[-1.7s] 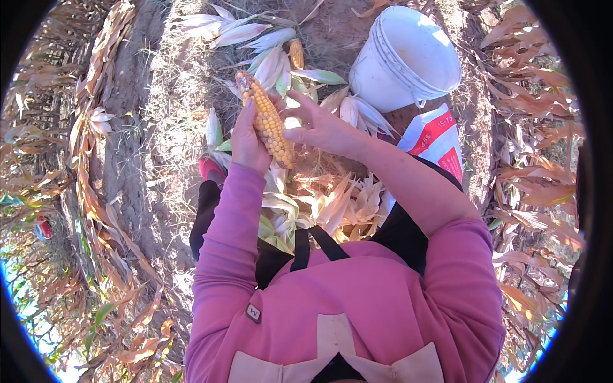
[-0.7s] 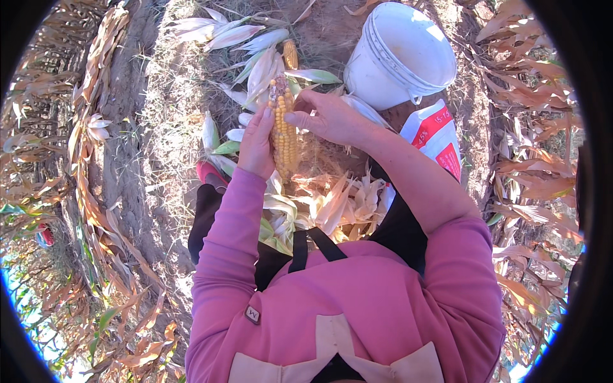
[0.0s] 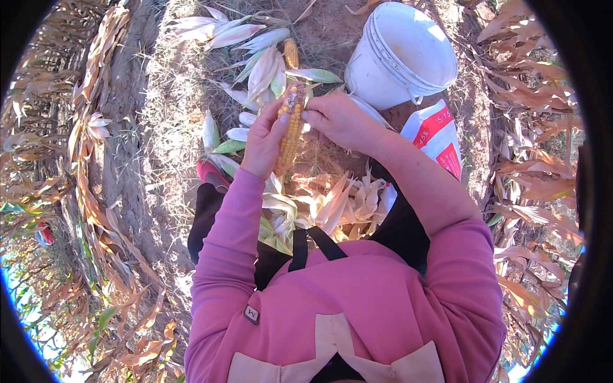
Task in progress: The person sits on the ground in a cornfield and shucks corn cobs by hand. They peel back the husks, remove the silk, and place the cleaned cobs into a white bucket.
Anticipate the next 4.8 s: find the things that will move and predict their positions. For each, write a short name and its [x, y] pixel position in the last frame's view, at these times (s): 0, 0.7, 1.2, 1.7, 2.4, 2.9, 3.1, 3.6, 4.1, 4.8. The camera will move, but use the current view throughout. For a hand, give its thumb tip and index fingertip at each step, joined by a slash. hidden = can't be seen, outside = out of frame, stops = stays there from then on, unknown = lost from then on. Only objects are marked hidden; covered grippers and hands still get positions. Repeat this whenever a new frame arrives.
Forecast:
long yellow corn cob: [289, 129] [272, 129] [270, 127] [233, 116] [418, 30] hidden hidden hidden hidden hidden
pale loose corn husk: [324, 106] [324, 106] [324, 106] [324, 106] [324, 106] [324, 106] [324, 106] [324, 106] [337, 111] [286, 81]
left hand: [285, 115]/[290, 98] [255, 108]/[274, 101] [250, 108]/[267, 97] [205, 106]/[216, 93] [238, 105]/[251, 98] [210, 108]/[217, 97] [191, 128]/[200, 116] [176, 171]/[187, 155] [188, 164]/[202, 150] [231, 120]/[249, 123]
right hand: [304, 115]/[311, 121] [319, 132]/[314, 115] [290, 179]/[287, 148] [329, 151]/[327, 134] [414, 41]/[427, 35] [356, 76]/[355, 66] [339, 111]/[339, 101] [328, 132]/[329, 127] [326, 137]/[326, 136] [328, 145]/[311, 137]

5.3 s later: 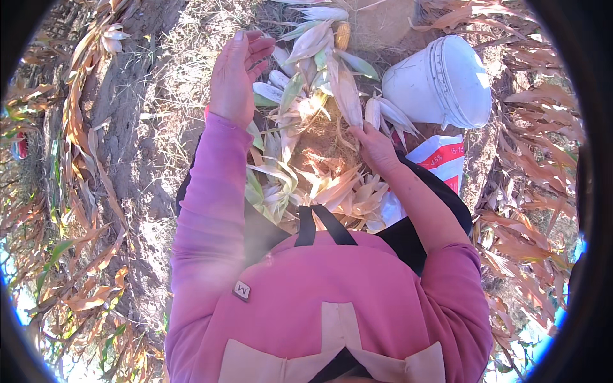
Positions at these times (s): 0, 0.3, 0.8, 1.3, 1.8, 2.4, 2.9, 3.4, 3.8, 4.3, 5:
pale loose corn husk: [346, 94] [262, 191] [284, 172] stops
plump ear of corn: [343, 81] [343, 81] [343, 81] [323, 90] [316, 112] [353, 97] [349, 101] [357, 93] [375, 85] [351, 71] [337, 73]
left hand: [237, 36]/[258, 35] [224, 45]/[251, 43] [234, 67]/[254, 61] [239, 68]/[259, 62] [304, 80]/[322, 80] [355, 103]/[354, 87] [346, 89]/[343, 83] [358, 108]/[356, 101] [363, 100]/[369, 104] [284, 54]/[282, 70] [300, 53]/[300, 61]
right hand: [362, 143]/[353, 135] [287, 213]/[285, 205] [298, 156]/[294, 150] [333, 103]/[335, 88] [335, 141]/[318, 116] [363, 81]/[357, 77] [357, 90]/[357, 89] [368, 80]/[368, 83] [388, 67]/[376, 63] [444, 73]/[437, 66] [345, 91]/[359, 67]

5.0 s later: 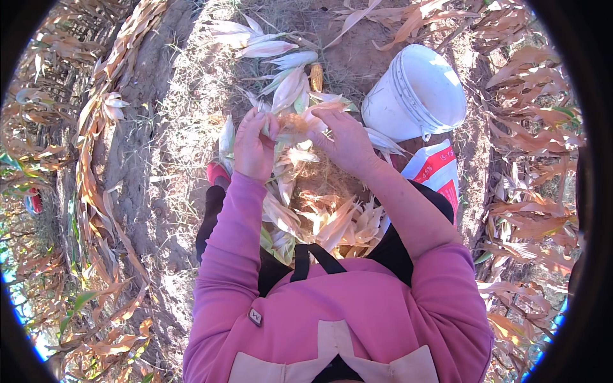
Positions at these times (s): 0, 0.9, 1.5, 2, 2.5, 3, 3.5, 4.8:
plump ear of corn: [293, 125] [365, 97] [316, 133] [308, 133] [305, 130] [314, 140] [296, 127] [297, 134]
left hand: [261, 115]/[263, 122] [269, 127]/[268, 132] [330, 157]/[317, 123] [311, 151]/[298, 119] [318, 145]/[308, 121] [323, 159]/[319, 134] [307, 140]/[302, 121] [302, 132]/[295, 117]
right hand: [309, 136]/[319, 111] [384, 80]/[371, 87] [312, 136]/[323, 124] [327, 115]/[331, 135] [339, 116]/[339, 119] [322, 146]/[334, 139] [360, 131]/[359, 118] [306, 165]/[306, 143]

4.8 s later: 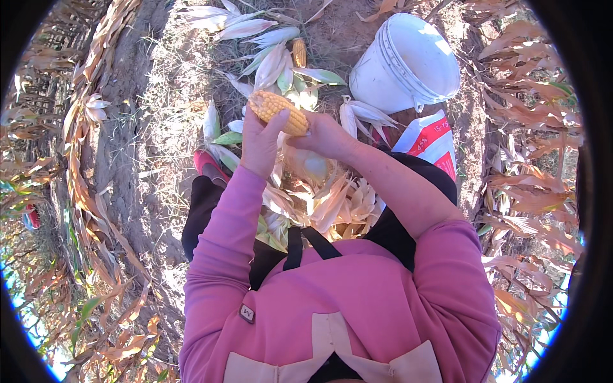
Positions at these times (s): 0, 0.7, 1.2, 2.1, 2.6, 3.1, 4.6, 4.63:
plump ear of corn: [279, 113] [288, 122] [251, 110] hidden hidden hidden hidden hidden
left hand: [282, 110]/[274, 95] [300, 125]/[287, 101] [240, 94]/[253, 92] [231, 97]/[245, 95] [272, 165]/[263, 158] [281, 189]/[279, 174] [293, 220]/[288, 212] [294, 217]/[291, 208]
right hand: [291, 145]/[290, 122] [297, 155]/[298, 145] [294, 155]/[294, 141] [391, 69]/[389, 59] [361, 165]/[348, 139] [360, 166]/[347, 139] [350, 159]/[340, 141] [351, 157]/[342, 140]

